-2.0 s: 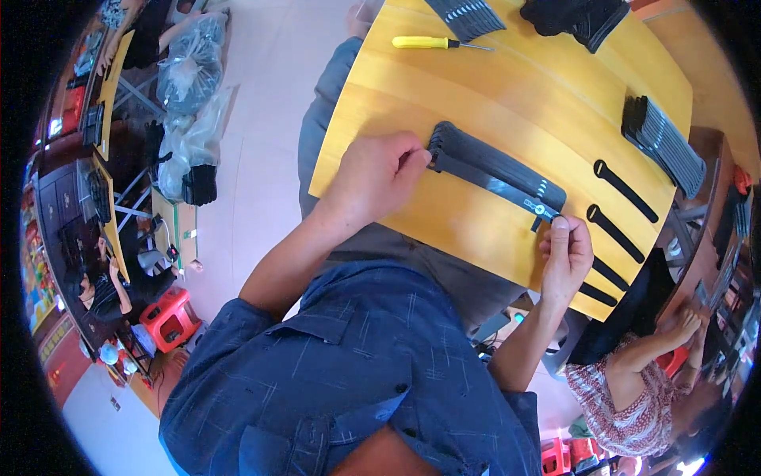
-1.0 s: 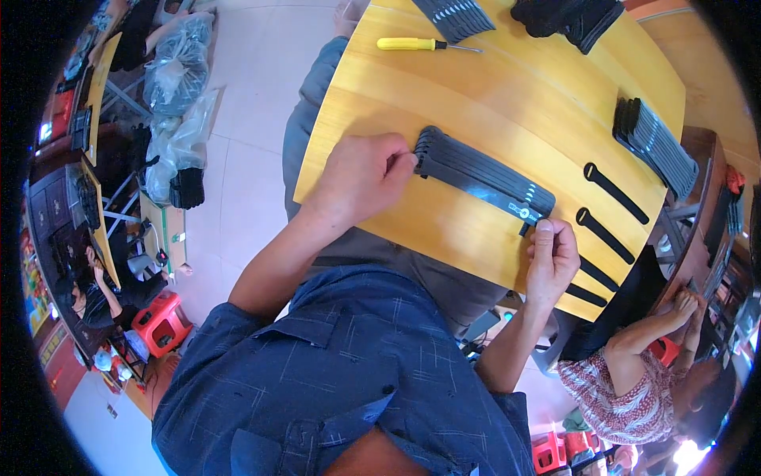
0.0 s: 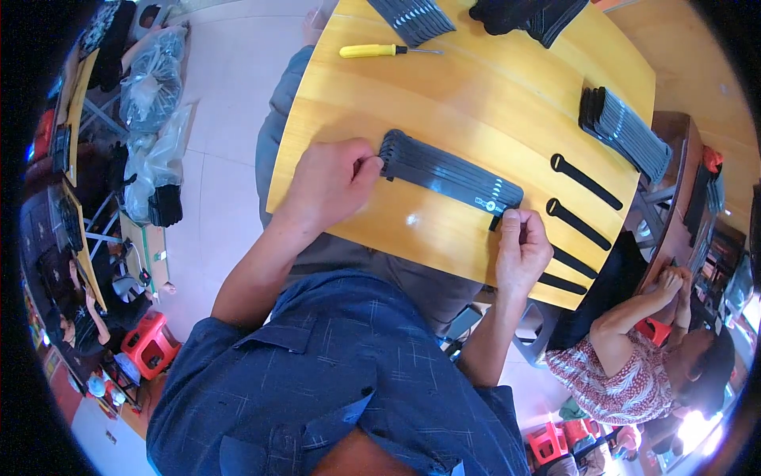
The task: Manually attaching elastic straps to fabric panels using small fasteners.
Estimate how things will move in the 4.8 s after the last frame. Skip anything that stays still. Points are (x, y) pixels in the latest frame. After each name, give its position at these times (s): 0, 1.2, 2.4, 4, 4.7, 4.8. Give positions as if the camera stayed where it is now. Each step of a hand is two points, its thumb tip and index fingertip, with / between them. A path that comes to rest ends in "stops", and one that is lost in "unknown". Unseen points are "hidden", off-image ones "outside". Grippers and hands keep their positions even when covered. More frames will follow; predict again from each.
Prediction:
left hand: (376, 161)/(364, 166) (382, 160)/(368, 165) (388, 154)/(373, 160) (391, 200)/(385, 138) (386, 196)/(397, 149) (385, 197)/(395, 148)
right hand: (511, 209)/(508, 222) (515, 207)/(510, 221) (517, 201)/(513, 212) (457, 220)/(502, 182) (424, 221)/(467, 172) (433, 223)/(478, 177)

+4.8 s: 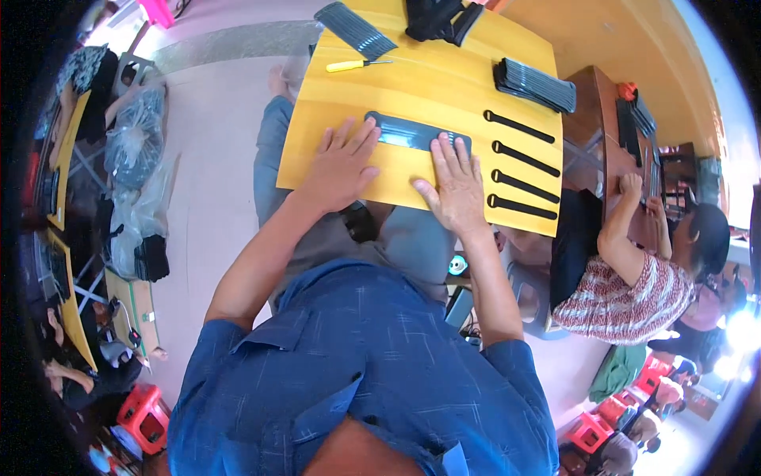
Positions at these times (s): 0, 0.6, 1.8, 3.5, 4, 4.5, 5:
black hook-and-loop strap: (523, 208) (521, 221) (415, 157) stops
left hand: (372, 171)/(374, 131) (419, 219)/(435, 182) (360, 150)/(358, 162) (365, 142)/(356, 150) stops
right hand: (413, 184)/(438, 141) (481, 235)/(495, 211) (471, 170)/(466, 168) (473, 165)/(472, 168) stops

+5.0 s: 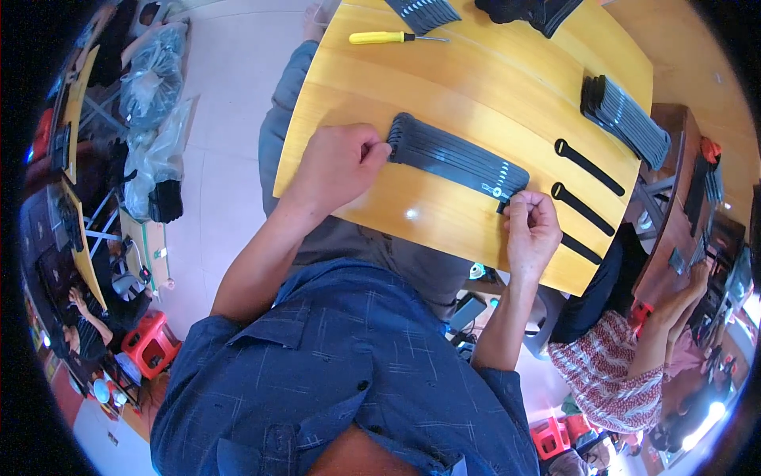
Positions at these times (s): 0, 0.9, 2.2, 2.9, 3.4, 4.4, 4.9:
black hook-and-loop strap: (579, 248) (579, 248) (579, 248) (579, 248) (579, 248) (566, 258) (458, 261)
left hand: (385, 147)/(373, 151) (388, 148)/(379, 153) (393, 142)/(382, 146) (430, 196)/(442, 147) (432, 222)/(440, 150) (414, 265)/(431, 226) (433, 273)/(445, 253)
right hand: (517, 195)/(517, 200) (521, 196)/(520, 202) (521, 185)/(521, 191) (465, 203)/(495, 168) (442, 216)/(488, 171) (501, 252)/(543, 230) (468, 262)/(469, 256)

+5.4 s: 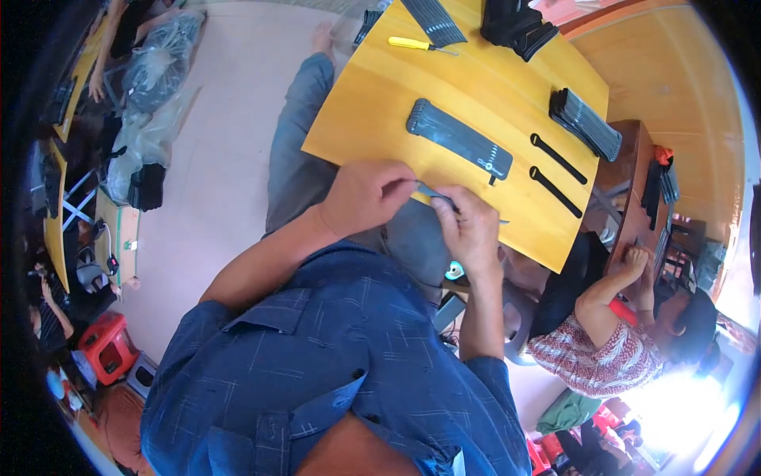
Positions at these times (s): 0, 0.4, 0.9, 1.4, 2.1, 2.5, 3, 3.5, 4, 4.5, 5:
black hook-and-loop strap: (442, 198) (448, 165) (456, 151) stops
left hand: (412, 186)/(410, 181) (395, 145)/(388, 146) (403, 131)/(395, 133) stops
right hand: (439, 202)/(442, 194) (488, 196)/(486, 194) (500, 186)/(501, 185) stops

